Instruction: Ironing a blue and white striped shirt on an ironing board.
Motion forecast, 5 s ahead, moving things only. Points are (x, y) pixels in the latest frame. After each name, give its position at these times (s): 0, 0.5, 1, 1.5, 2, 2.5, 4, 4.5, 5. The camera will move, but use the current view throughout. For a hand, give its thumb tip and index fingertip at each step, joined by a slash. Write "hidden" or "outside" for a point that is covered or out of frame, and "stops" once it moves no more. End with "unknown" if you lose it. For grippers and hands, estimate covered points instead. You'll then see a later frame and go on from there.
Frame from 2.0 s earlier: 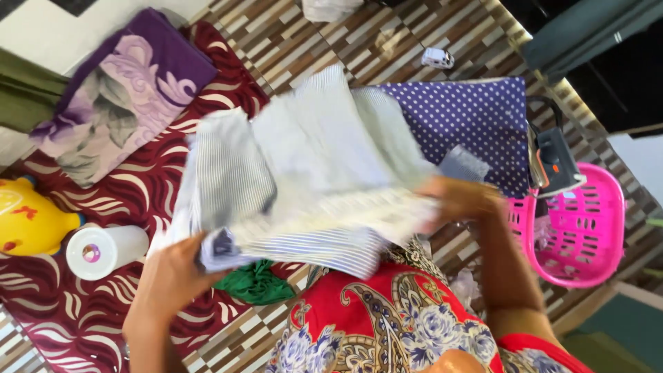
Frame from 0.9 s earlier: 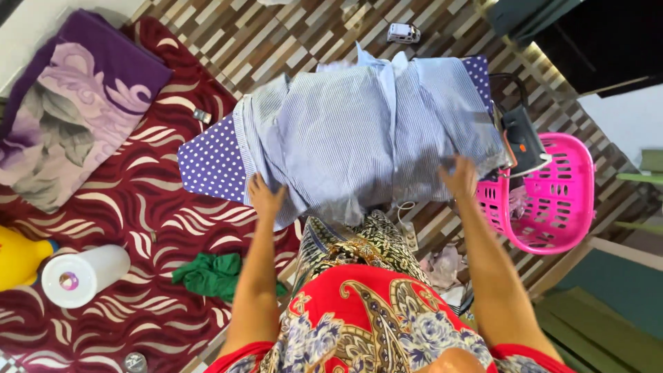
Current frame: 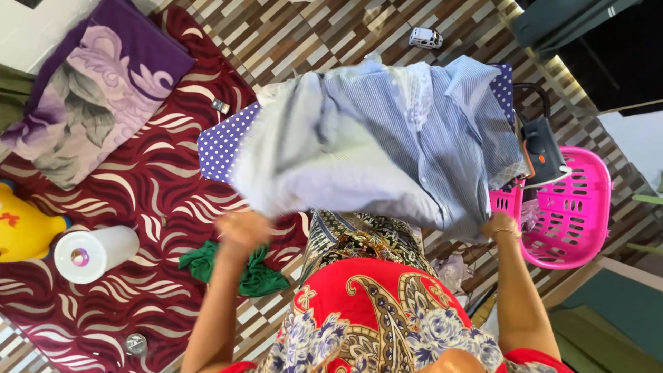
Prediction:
blue and white striped shirt with lace: (378, 145) (375, 162) (374, 151) (375, 152) (385, 151) (389, 148) (387, 153) (377, 154) (381, 153)
left hand: (263, 217)/(258, 222) (281, 190)/(276, 189) (297, 144)/(290, 144) (299, 144)/(289, 145) (328, 175)/(333, 166) (326, 157)/(321, 167) (325, 155)/(324, 153) (325, 180)/(318, 172) (327, 168)/(327, 164)
right hand: (476, 225)/(488, 221) (409, 181)/(423, 172) (410, 164)/(415, 157) (406, 179)/(415, 174) (408, 221)/(413, 213) (367, 140)/(370, 129) (373, 146)/(377, 143) (349, 165)/(354, 164) (346, 160)/(348, 158)

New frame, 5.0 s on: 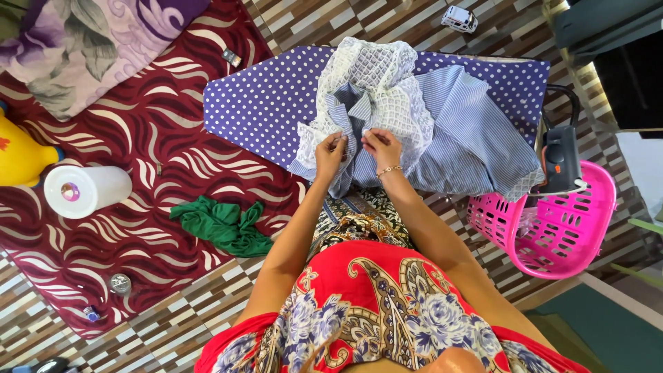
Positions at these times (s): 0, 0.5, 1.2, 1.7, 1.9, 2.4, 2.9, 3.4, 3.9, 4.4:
left hand: (345, 137)/(346, 133) (353, 133)/(354, 132) (355, 133)/(354, 130) (359, 136)/(359, 130) (360, 138)/(360, 132) (356, 133)/(347, 129) (363, 136)/(362, 130) (360, 135)/(357, 129) (350, 150)/(346, 148) (356, 159)/(353, 154)
right hand: (367, 132)/(369, 130) (361, 130)/(363, 128) (361, 129)/(363, 128) (362, 126)/(361, 127) (358, 128)/(361, 129) (359, 130)/(360, 127) (363, 129)/(365, 124) (362, 128)/(368, 118) (361, 124)/(368, 119) (363, 149)/(364, 139)

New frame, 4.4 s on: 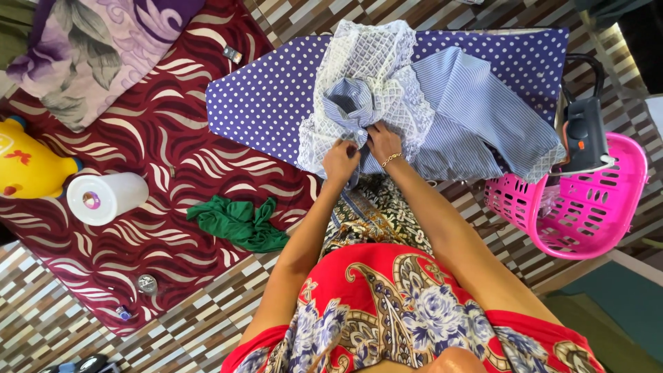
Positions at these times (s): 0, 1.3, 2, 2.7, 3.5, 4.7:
blue and white striped shirt with lace: (406, 114) (411, 112) (411, 116) (406, 122) (400, 133) (388, 108)
left hand: (359, 150)/(356, 146) (359, 139)/(358, 136) (363, 143)/(363, 135) (325, 119)/(323, 124) (322, 128)/(328, 123) (298, 132)/(305, 138)
right hand: (367, 139)/(367, 129) (365, 134)/(364, 131) (363, 137)/(363, 131) (366, 144)/(369, 143) (394, 119)/(394, 118) (493, 121)/(526, 96)

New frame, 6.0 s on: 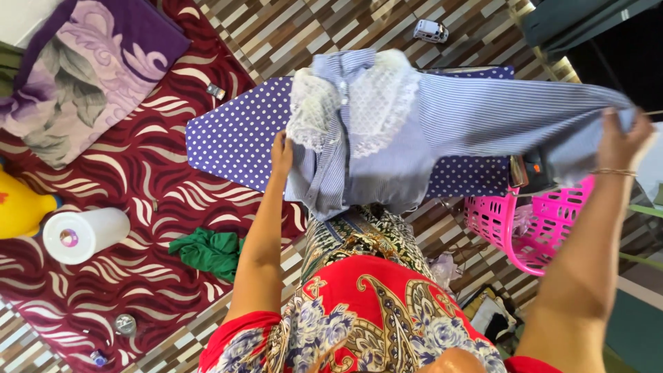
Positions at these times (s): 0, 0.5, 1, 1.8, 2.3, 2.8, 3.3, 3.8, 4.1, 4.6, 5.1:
blue and white striped shirt with lace: (373, 135) (374, 139) (387, 104) (383, 124) (384, 124) (383, 130) (384, 137) (386, 121) (388, 116) stops
left hand: (289, 134)/(292, 127) (243, 106)/(244, 104) (261, 38)/(242, 9) (269, 153)/(257, 130) (334, 226)/(354, 215) (300, 162)/(287, 159) (325, 164)/(309, 149) (376, 130)/(371, 118) (380, 126)/(378, 122) (384, 120)/(382, 118) (384, 122)/(385, 117)

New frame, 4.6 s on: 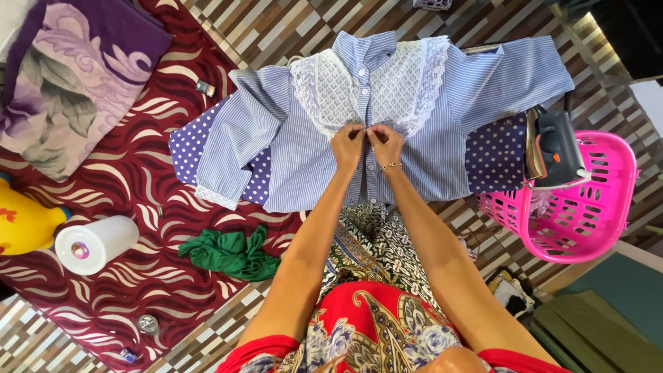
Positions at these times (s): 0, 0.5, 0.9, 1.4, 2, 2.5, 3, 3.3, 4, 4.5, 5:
blue and white striped shirt with lace: (368, 119) (367, 118) (366, 118) (368, 117) (364, 133) (365, 134) (364, 133) (365, 130) (359, 127) (351, 133) (343, 137)
left hand: (362, 128)/(361, 125) (362, 130)/(364, 125) (364, 132)/(363, 124) (362, 132)/(363, 127) (357, 177)/(352, 176) (363, 171)/(360, 171) (363, 174)/(360, 170) (359, 174)/(365, 166) (362, 191)/(351, 185) (345, 204)/(340, 199) (341, 197)/(337, 193)
right hand: (370, 130)/(370, 127) (368, 129)/(369, 124) (368, 127)/(369, 126) (373, 128)/(374, 128) (365, 175)/(368, 174) (368, 171)/(368, 169) (364, 170)/(369, 167) (369, 166)/(369, 165) (370, 196)/(368, 193) (352, 199)/(354, 197) (350, 190)/(350, 188)

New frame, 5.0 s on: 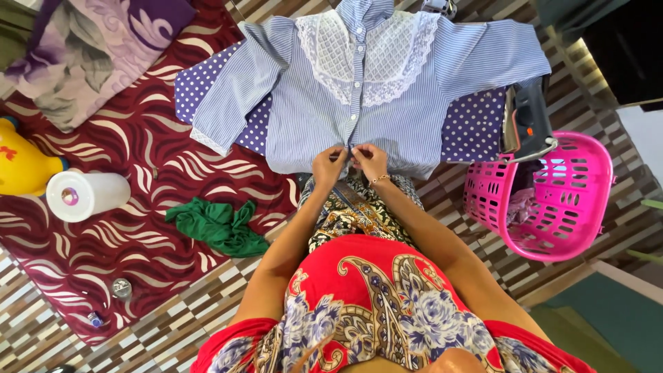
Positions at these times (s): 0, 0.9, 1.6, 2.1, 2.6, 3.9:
blue and white striped shirt with lace: (355, 90) (361, 90) (378, 97) (386, 95) (390, 99) (383, 86)
left hand: (347, 149)/(342, 147) (357, 151)/(354, 144) (370, 156)/(368, 149) (378, 157)/(369, 150) (385, 180)/(388, 170) (352, 162)/(336, 158)
right hand: (355, 149)/(354, 148) (357, 148)/(356, 145) (376, 153)/(375, 150) (412, 176)/(407, 162) (510, 359)/(501, 360) (361, 151)/(370, 153)

